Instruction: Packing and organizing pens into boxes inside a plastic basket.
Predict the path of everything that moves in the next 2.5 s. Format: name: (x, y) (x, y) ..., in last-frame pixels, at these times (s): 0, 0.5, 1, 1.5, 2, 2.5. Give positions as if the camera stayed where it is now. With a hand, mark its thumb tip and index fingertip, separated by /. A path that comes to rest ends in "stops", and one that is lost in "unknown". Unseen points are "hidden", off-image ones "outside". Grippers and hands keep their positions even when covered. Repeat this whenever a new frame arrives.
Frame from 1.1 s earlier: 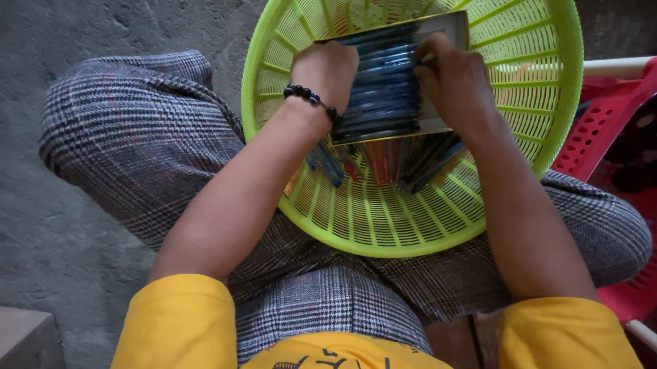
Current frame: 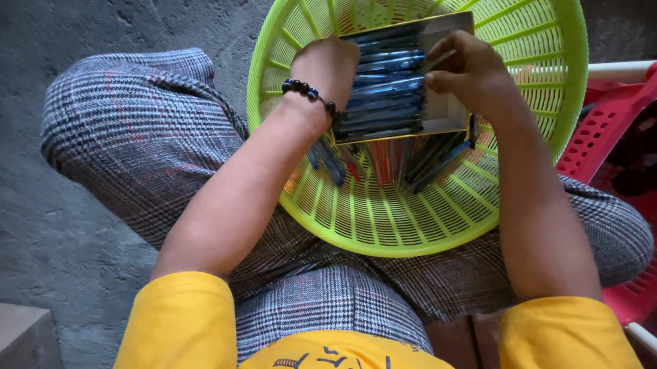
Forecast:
bunch of blue pens: (388, 64) (389, 63) (389, 63) (374, 62) stops
bunch of red pens: (382, 162) (382, 162) (382, 162) (382, 162) (374, 150) (409, 141)
left hand: (336, 62)/(338, 63) (339, 69)/(340, 73) (341, 65)/(346, 53) (342, 148)/(341, 148) (343, 170)/(343, 166) (397, 168)/(412, 161)
right hand: (429, 78)/(435, 60) (423, 79)/(432, 60) (420, 71)/(435, 50) (365, 160)/(361, 156) (349, 185)/(351, 183) (411, 155)/(405, 150)

